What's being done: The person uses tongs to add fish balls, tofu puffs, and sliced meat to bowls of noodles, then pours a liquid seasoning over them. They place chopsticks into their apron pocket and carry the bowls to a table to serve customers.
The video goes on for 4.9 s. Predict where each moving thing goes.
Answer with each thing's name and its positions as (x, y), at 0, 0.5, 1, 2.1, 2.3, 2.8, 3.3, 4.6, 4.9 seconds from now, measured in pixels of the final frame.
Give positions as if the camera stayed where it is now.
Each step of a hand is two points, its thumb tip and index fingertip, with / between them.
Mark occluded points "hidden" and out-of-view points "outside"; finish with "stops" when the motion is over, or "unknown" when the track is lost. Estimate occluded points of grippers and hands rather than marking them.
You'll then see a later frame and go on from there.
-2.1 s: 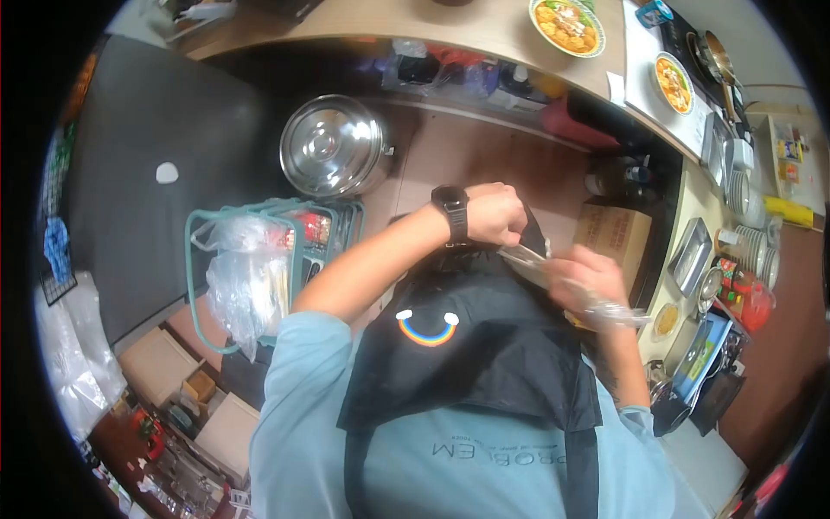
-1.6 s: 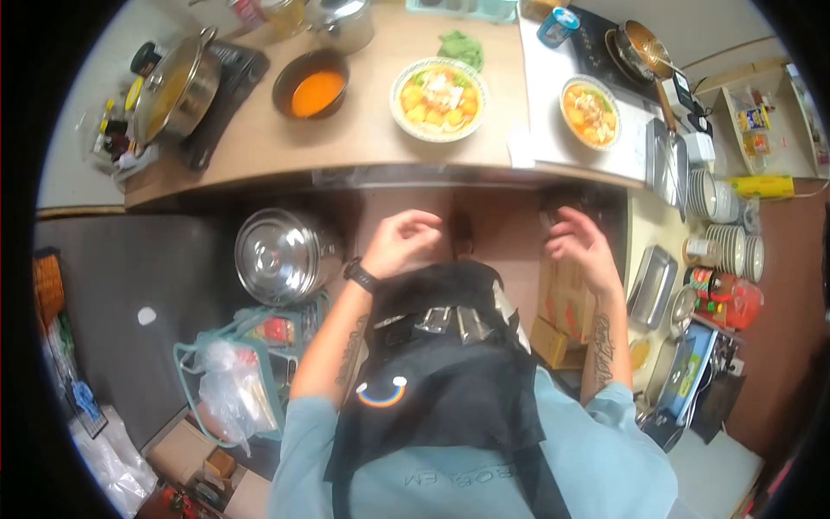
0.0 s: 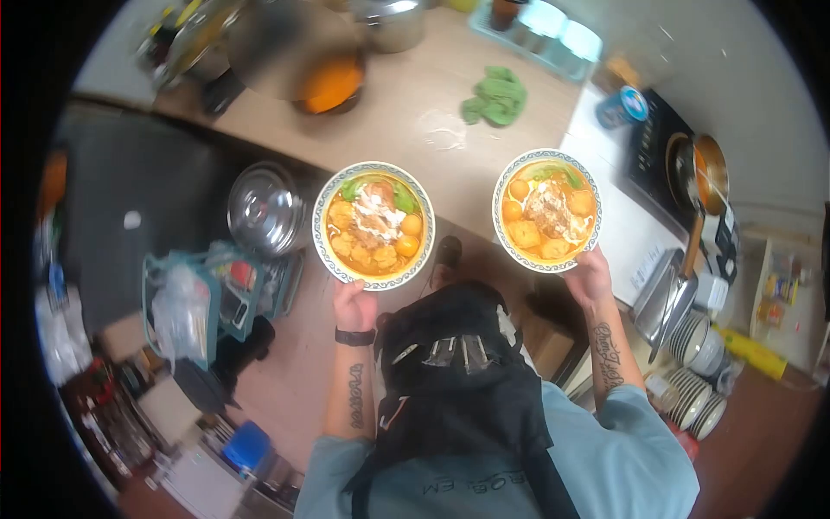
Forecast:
patterned bowl of noodle soup: (373, 226) (326, 413) outside outside outside (157, 461) (72, 326) hidden hidden
patterned bowl of noodle soup: (547, 210) (404, 318) outside outside outside (280, 467) (168, 345) hidden hidden
left hand: (361, 284)/(348, 243) (329, 448)/(308, 423) outside outside outside (176, 493)/(156, 449) (76, 372)/(74, 304) unknown
right hand: (576, 257)/(574, 218) (427, 360)/(400, 322) outside outside outside outside/(315, 500) outside/(167, 360) unknown

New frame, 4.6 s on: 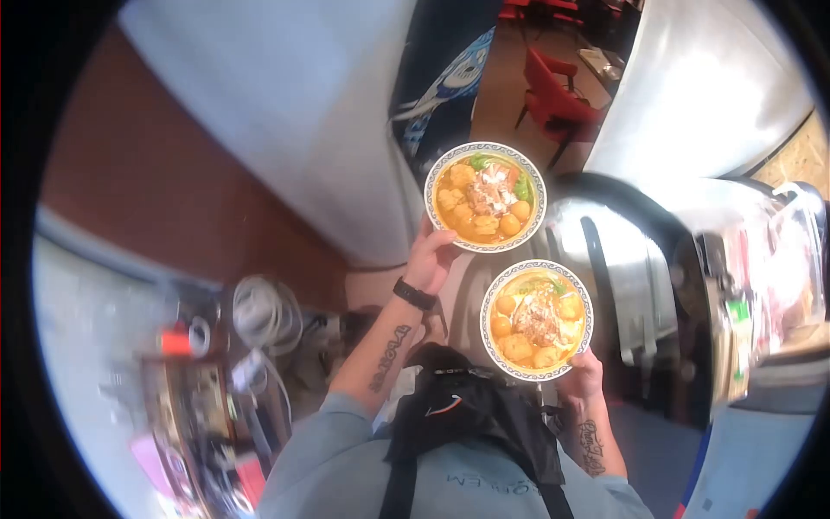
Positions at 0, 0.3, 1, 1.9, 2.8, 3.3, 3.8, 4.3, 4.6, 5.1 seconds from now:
patterned bowl of noodle soup: (485, 197) (445, 314) (409, 67) outside outside outside outside outside outside outside
patterned bowl of noodle soup: (537, 320) (477, 412) (512, 120) outside outside outside outside outside outside outside
left hand: (450, 232)/(447, 201) (419, 326)/(424, 294) (388, 97)/(392, 89) (465, 7)/(464, 5) outside outside outside outside outside outside
right hand: (574, 355)/(562, 315) (494, 460)/(501, 422) (530, 130)/(529, 118) outside outside outside outside outside outside outside

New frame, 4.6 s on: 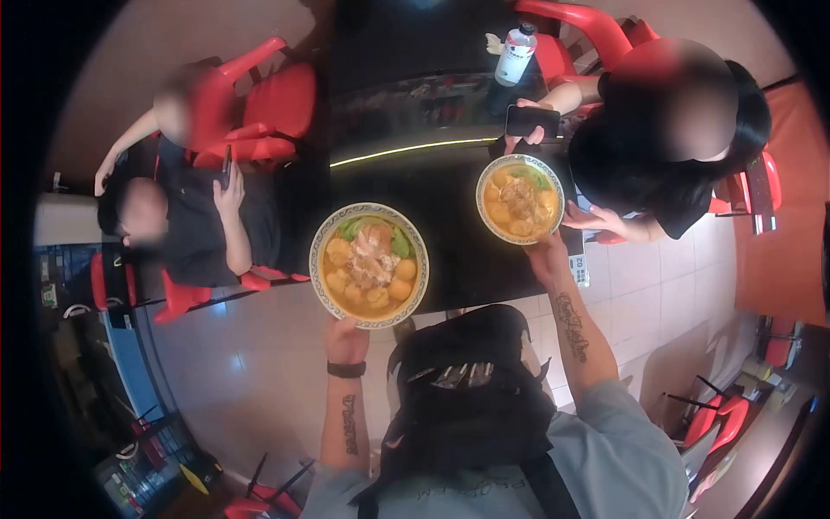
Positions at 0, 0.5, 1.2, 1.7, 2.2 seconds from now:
plastic-wrapped chopstick packets: (464, 375) (464, 375) (464, 375) (436, 474) (513, 425)
patterned bowl of noodle soup: (368, 265) (346, 284) (354, 279) (352, 310) (352, 310)
patterned bowl of noodle soup: (520, 199) (499, 201) (509, 245) stops
left hand: (353, 321)/(347, 279) (353, 314)/(337, 282) (358, 295)/(344, 271) (364, 388)/(359, 358) (413, 504)/(420, 487)
right hand: (537, 236)/(542, 212) (518, 232)/(514, 214) (507, 404)/(493, 380) (452, 472)/(436, 468) (576, 402)/(564, 386)

